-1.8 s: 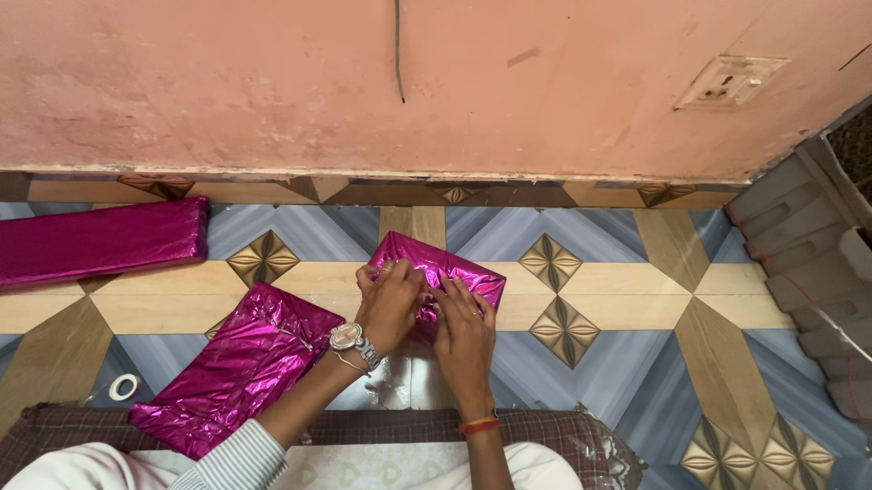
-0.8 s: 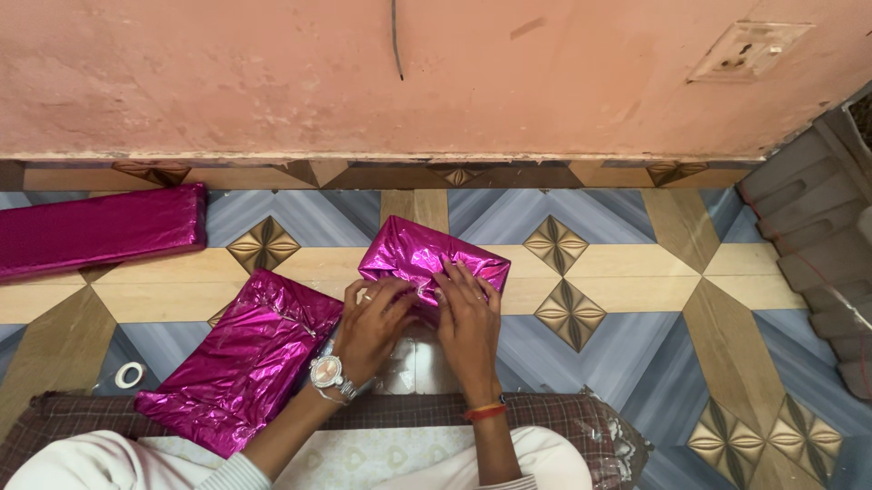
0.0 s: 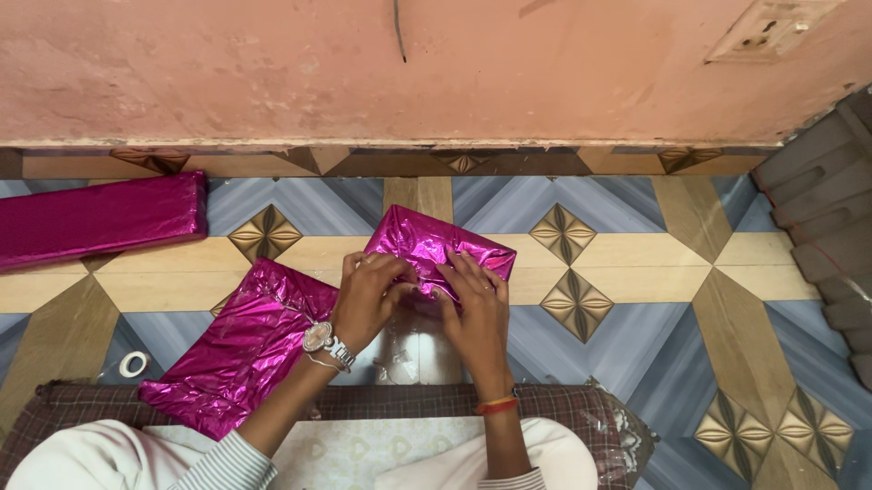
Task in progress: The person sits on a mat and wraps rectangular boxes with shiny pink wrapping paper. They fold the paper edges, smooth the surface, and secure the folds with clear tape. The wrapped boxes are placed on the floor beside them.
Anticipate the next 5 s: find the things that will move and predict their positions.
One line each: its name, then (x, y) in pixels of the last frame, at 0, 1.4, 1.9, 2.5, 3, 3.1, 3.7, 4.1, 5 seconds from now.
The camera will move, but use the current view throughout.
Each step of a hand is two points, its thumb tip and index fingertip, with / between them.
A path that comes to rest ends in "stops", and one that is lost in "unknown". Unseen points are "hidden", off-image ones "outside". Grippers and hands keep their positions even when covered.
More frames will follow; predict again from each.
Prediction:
left hand: (411, 285)/(411, 280) (418, 302)/(419, 294) (412, 304)/(422, 285) (412, 298)/(426, 279) (421, 285)/(427, 269) (422, 284)/(427, 269) (420, 306)/(424, 270) (306, 397)/(301, 370) (301, 401)/(298, 385)
right hand: (440, 292)/(441, 264) (438, 283)/(441, 267) (439, 284)/(441, 265) (442, 291)/(446, 264) (441, 287)/(447, 265) (440, 288)/(446, 264) (439, 291)/(446, 266) (440, 280)/(443, 257) (450, 270)/(452, 254)

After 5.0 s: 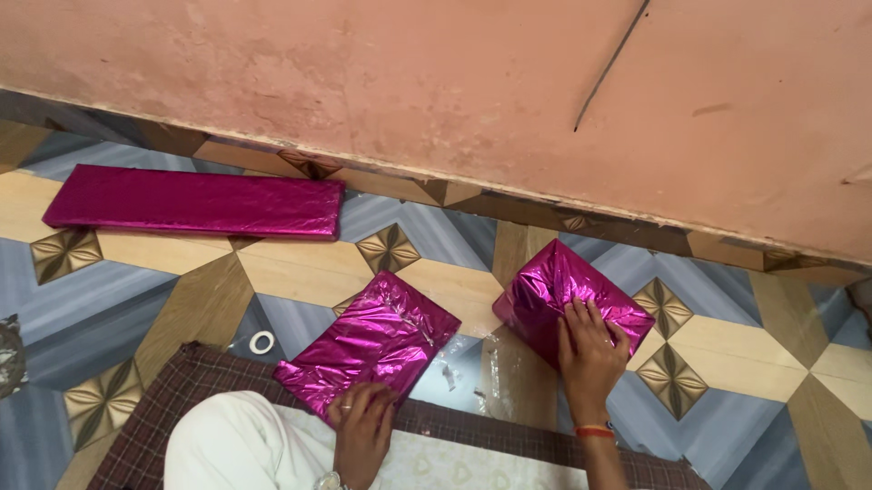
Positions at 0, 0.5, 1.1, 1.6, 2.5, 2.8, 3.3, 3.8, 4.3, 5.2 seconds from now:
small box wrapped in shiny pink paper: (570, 304) (568, 305) (558, 322) stops
left hand: (392, 409)/(392, 393) (389, 408)/(390, 394) (375, 377)/(370, 362) (373, 368)/(367, 349) (361, 377)/(361, 359) (355, 355)/(361, 350) (360, 370)/(363, 361) (364, 355)/(367, 355) (367, 352)/(365, 334) (382, 360)/(378, 345)
right hand: (564, 319)/(569, 305) (557, 323)/(566, 305) (435, 433)/(437, 394) (399, 450)/(405, 407) (396, 454)/(400, 410) stops

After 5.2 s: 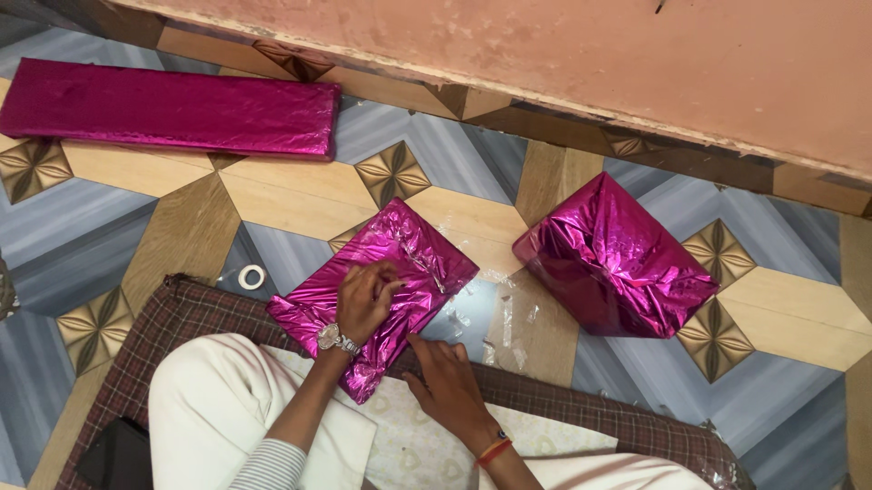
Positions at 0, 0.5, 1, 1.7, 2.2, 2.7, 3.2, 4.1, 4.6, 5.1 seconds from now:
small box wrapped in shiny pink paper: (612, 260) (612, 260) (612, 260) (612, 260) (612, 260) (612, 260) (618, 254) (596, 244) (596, 245) (606, 245)
piece of clear tape: (401, 282) (404, 292) (404, 309) (414, 327) (424, 334) (517, 295) (620, 290) (620, 275) (609, 280) (625, 272)
left hand: (396, 283)/(391, 267) (394, 287)/(390, 281) (399, 308)/(387, 299) (407, 322)/(396, 305) (413, 333)/(417, 325) (446, 315)/(444, 302) (634, 311)/(631, 251) (623, 269)/(621, 251) (613, 274)/(618, 247) (609, 268)/(612, 246)
right hand: (407, 377)/(411, 335) (405, 374)/(410, 332) (415, 351)/(424, 314) (420, 342)/(415, 335) (429, 347)/(428, 343) (532, 309)/(522, 292) (615, 325)/(614, 283) (622, 328)/(612, 276) (626, 335)/(606, 289) (621, 308)/(646, 287)

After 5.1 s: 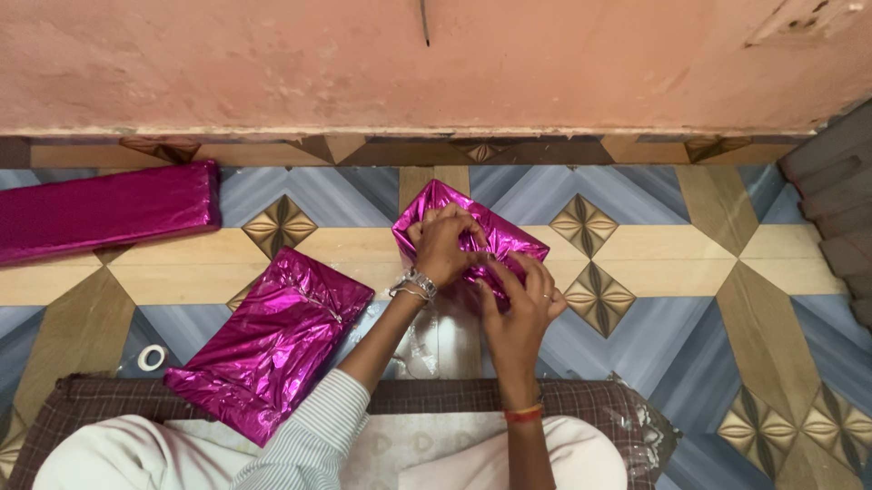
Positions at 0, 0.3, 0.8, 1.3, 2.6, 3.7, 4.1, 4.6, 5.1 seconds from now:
small box wrapped in shiny pink paper: (469, 242) (470, 245) (463, 243) (464, 245) (466, 249) (468, 245) (455, 268) stops
piece of clear tape: (486, 259) (486, 262) (477, 264) (473, 272) (473, 274) (480, 260) hidden hidden hidden
left hand: (486, 261)/(480, 242) (488, 260)/(482, 243) (460, 282)/(468, 261) (465, 280)/(467, 259) (472, 276)/(474, 258) (483, 260)/(470, 247) (330, 344)/(324, 326) (286, 363)/(270, 350) (295, 348)/(292, 338)
right hand: (479, 286)/(491, 263) (480, 276)/(486, 265) (486, 279)/(486, 269) (487, 278)/(497, 253) (483, 291)/(489, 260) (482, 287)/(484, 268) (471, 306)/(480, 288) (351, 427)/(339, 382) (331, 430)/(325, 383)

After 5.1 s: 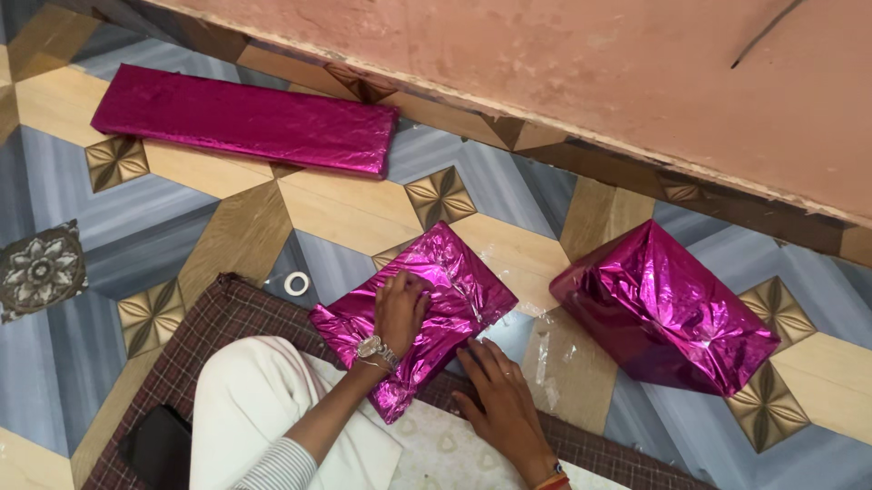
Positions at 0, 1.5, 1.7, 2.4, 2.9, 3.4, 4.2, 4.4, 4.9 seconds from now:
small box wrapped in shiny pink paper: (661, 312) (661, 312) (661, 312) (661, 312) (661, 312) (661, 312) (692, 320) (703, 320) (696, 314)
piece of clear tape: hidden hidden (439, 287) (467, 328) (469, 342) (565, 346) (774, 354) (729, 348) (646, 339)
left hand: (427, 297)/(426, 285) (424, 298)/(435, 281) (427, 291)/(440, 279) (458, 333)/(452, 319) (462, 340)/(462, 324) (458, 307)/(460, 292) (610, 369)/(597, 317) (628, 354)/(629, 307) (633, 341)/(649, 317)
right hand: (455, 395)/(461, 349) (456, 383)/(460, 347) (458, 383)/(462, 349) (473, 358)/(480, 327) (473, 367)/(471, 363) (629, 355)/(732, 359) (737, 351)/(805, 342) (732, 359)/(732, 346) (663, 340)/(641, 348)

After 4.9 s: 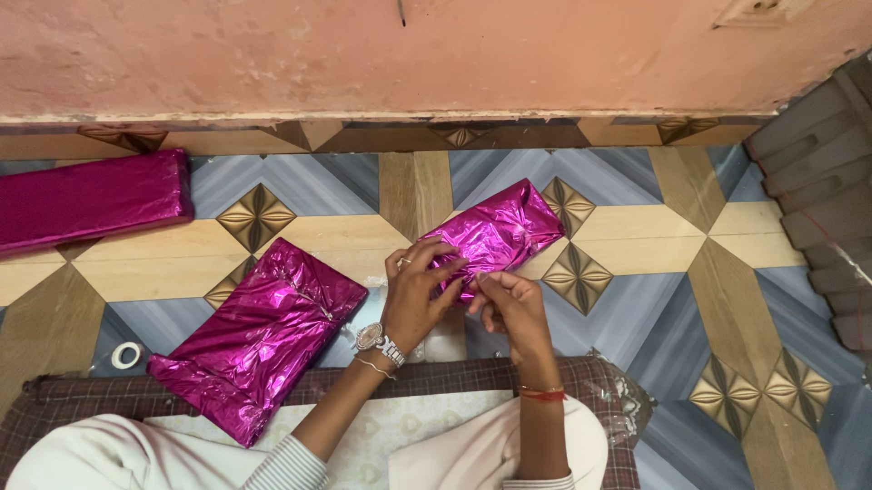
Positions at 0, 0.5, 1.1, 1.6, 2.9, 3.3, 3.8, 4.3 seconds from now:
piece of clear tape: (473, 279) (468, 276) (471, 277) (465, 282) (468, 290) (494, 285) (492, 278) (489, 275)
left hand: (460, 285)/(465, 260) (459, 287)/(464, 267) (454, 289)/(469, 264) (454, 290)/(469, 269) (466, 284)/(461, 272) (466, 286)/(458, 274) (469, 293)/(458, 274) (468, 307)/(458, 273)
right hand: (483, 274)/(473, 287) (474, 268)/(470, 285) (481, 274)/(470, 286) (475, 281)/(466, 286) (473, 287)/(468, 298) (495, 276)/(487, 300) stops

